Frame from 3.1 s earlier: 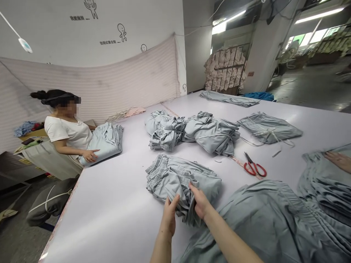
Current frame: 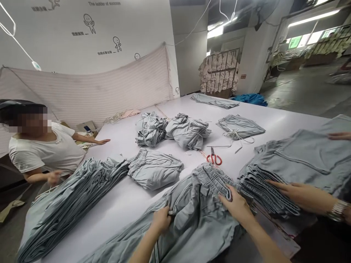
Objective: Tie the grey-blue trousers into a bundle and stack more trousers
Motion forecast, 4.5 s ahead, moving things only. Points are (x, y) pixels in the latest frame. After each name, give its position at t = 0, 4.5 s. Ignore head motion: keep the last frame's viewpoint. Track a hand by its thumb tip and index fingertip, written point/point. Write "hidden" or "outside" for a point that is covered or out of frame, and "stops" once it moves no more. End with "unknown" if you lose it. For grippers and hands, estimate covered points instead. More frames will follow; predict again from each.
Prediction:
long stack of grey-blue trousers: (184, 223) (171, 216)

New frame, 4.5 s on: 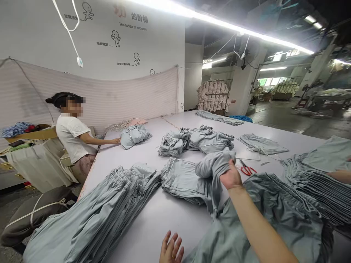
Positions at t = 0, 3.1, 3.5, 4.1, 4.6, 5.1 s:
single pair of grey-blue trousers: (216, 174) outside (267, 245) (266, 231) (262, 230) (251, 260)
right hand: (229, 159)/(225, 155) (312, 201)/(302, 206) (306, 205)/(297, 199) (275, 183)/(268, 168) (265, 168)/(254, 165) (282, 197)/(269, 186)

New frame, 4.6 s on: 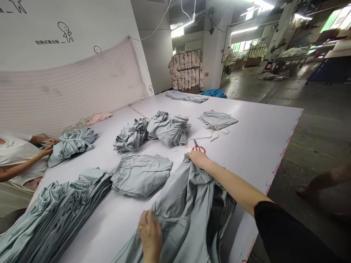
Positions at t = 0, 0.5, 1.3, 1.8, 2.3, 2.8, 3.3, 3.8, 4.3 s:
single pair of grey-blue trousers: (181, 216) (166, 244) (174, 261) outside outside outside outside outside outside
left hand: (154, 220)/(154, 213) outside/(204, 253) outside outside outside outside unknown
right hand: (194, 156)/(188, 154) (203, 180)/(196, 172) (209, 194)/(198, 185) unknown

